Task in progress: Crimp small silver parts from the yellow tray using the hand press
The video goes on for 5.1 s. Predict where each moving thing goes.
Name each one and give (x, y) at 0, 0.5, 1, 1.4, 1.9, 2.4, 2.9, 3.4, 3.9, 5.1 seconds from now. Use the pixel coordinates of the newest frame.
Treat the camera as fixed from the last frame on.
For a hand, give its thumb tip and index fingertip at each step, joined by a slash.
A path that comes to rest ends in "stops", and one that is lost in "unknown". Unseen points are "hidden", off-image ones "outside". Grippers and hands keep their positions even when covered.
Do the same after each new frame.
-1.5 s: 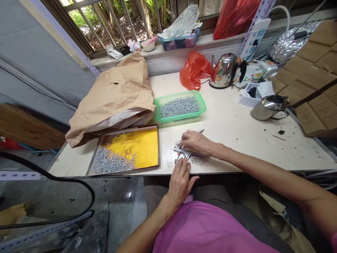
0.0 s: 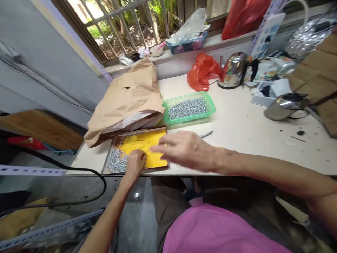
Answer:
silver hand press pliers: (206, 134) (197, 150) (201, 149) (201, 151) (200, 152) (208, 149) (210, 149) (194, 154) stops
left hand: (158, 150)/(159, 149) (190, 155)/(187, 158) (193, 158)/(189, 162) (196, 161)/(191, 165) (193, 162)/(190, 168) (204, 157)/(202, 139) (205, 153)/(203, 152) (218, 168)/(218, 158) (223, 193)/(223, 186) (189, 158)/(187, 162)
right hand: (163, 155)/(152, 153) (214, 156)/(208, 155) (216, 154)/(210, 155) (211, 161)/(202, 137) (207, 156)/(203, 143) (211, 158)/(207, 142) (209, 151)/(211, 151) (210, 140)/(211, 140) (187, 163)/(190, 165) (209, 160)/(209, 161)

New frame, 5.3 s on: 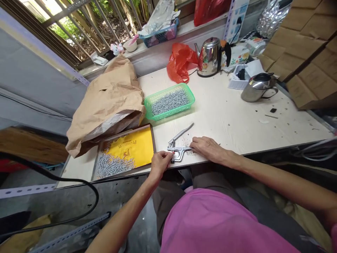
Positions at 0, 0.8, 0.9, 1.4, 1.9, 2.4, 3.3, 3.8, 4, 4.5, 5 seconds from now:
silver hand press pliers: (179, 148) (182, 149) (182, 150) (182, 149) (181, 148) (189, 140) (176, 151) (178, 155) (175, 154) (174, 159) (176, 153)
left hand: (174, 153)/(173, 158) (178, 158)/(175, 163) (177, 158)/(175, 163) (176, 158)/(176, 163) (175, 157)/(176, 161) (190, 149)/(188, 135) (203, 162)/(202, 152) (201, 185)/(201, 180) (137, 164)/(142, 164) (123, 160)/(125, 162) (157, 156)/(157, 158)
right hand: (193, 148)/(195, 150) (197, 147)/(198, 150) (197, 147)/(198, 150) (195, 154)/(185, 132) (192, 150)/(191, 138) (196, 151)/(190, 138) (192, 136)/(191, 135) (175, 167)/(177, 166) (172, 163)/(173, 165) (157, 107)/(157, 105) (187, 158)/(186, 155)

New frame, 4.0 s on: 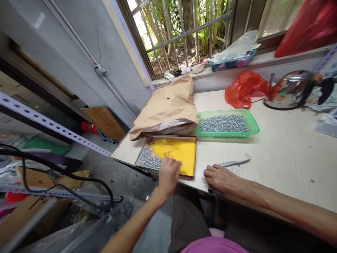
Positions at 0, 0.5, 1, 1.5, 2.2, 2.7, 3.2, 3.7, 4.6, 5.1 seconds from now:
silver hand press pliers: (219, 176) (221, 181) (223, 175) (225, 174) (226, 174) (226, 175) (241, 174) (238, 173) (221, 176) (222, 180)
small silver part: hidden hidden (201, 167) (214, 179) (215, 180) (216, 178) hidden hidden hidden hidden
left hand: (180, 166)/(182, 167) (164, 156)/(164, 158) (202, 168)/(200, 170) (216, 179)/(211, 184) (219, 182)/(213, 185) (218, 178)/(214, 180) (237, 181)/(241, 168) (238, 177)/(238, 171) (261, 233)/(258, 211) (171, 162)/(171, 164)
right hand: (211, 184)/(212, 186) (220, 121)/(219, 120) (235, 188)/(234, 184) (238, 184)/(241, 186) (241, 189)/(234, 160) (240, 183)/(235, 170) (248, 185)/(246, 172) (244, 177)/(245, 172) (211, 182)/(214, 184) (221, 134)/(220, 134)

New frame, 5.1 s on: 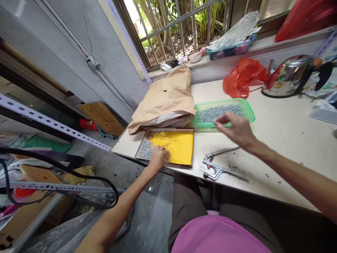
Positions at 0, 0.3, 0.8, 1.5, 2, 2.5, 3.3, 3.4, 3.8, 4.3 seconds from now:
silver hand press pliers: (217, 167) (217, 167) (217, 165) (223, 161) stops
small silver part: hidden hidden hidden (212, 165) (218, 169) (219, 170) (218, 169) (219, 170) (218, 170) hidden
left hand: (169, 154)/(169, 156) (169, 153)/(169, 154) (168, 149)/(168, 151) (214, 165)/(210, 168) (220, 169)/(216, 173) (223, 170)/(217, 174) (220, 170)/(216, 175) (220, 170)/(216, 175) (220, 169)/(216, 174) (226, 167)/(223, 165)
right hand: (215, 124)/(215, 124) (225, 130)/(223, 126) (229, 170)/(228, 172) (238, 163)/(237, 167) (237, 163)/(236, 166) (236, 168)/(231, 154) (239, 167)/(228, 145) (238, 167)/(230, 147) (238, 166)/(233, 150) (238, 167)/(236, 154)

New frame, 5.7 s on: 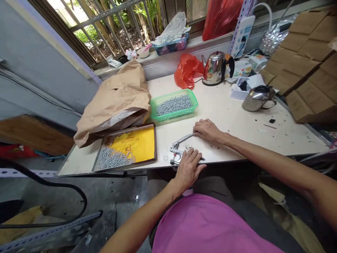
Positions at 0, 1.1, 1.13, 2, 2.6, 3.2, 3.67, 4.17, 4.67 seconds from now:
silver hand press pliers: (179, 150) (179, 155) (179, 155) (182, 150) (182, 150) (182, 151) (191, 145) (191, 147) (180, 151)
left hand: (205, 167)/(203, 156) (130, 156)/(130, 158) (130, 156)/(131, 158) (177, 155)/(174, 161) (178, 158)/(173, 163) (175, 156)/(174, 161) (191, 152)/(192, 140) (191, 150)/(190, 146) (206, 170)/(204, 155)
right hand: (195, 134)/(196, 135) (178, 118)/(177, 115) (179, 123)/(179, 121) (194, 150)/(196, 152) (196, 155)/(187, 133) (194, 151)/(187, 140) (196, 152)/(193, 139) (195, 149)/(195, 145) (193, 134)/(194, 134)

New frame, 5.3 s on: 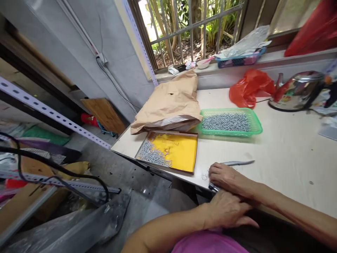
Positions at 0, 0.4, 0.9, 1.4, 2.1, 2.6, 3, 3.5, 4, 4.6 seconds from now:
small silver part: hidden hidden hidden hidden hidden (195, 164) (218, 174) (219, 178) stops
left hand: (262, 231)/(254, 206) (262, 229)/(260, 202) (264, 231)/(259, 201) (171, 162)/(169, 162) (169, 161)/(172, 160) (197, 165)/(196, 164) (221, 174)/(218, 176) (222, 179)/(217, 181) (224, 181)/(216, 184) (222, 181)/(216, 184)
right hand: (212, 181)/(213, 185) (211, 177)/(214, 182) (212, 176)/(210, 178) (229, 128)/(229, 122) (249, 184)/(239, 178) (242, 190)/(237, 186) (249, 181)/(245, 183) (250, 181)/(246, 183) (246, 187)/(240, 162) (245, 184)/(235, 156)

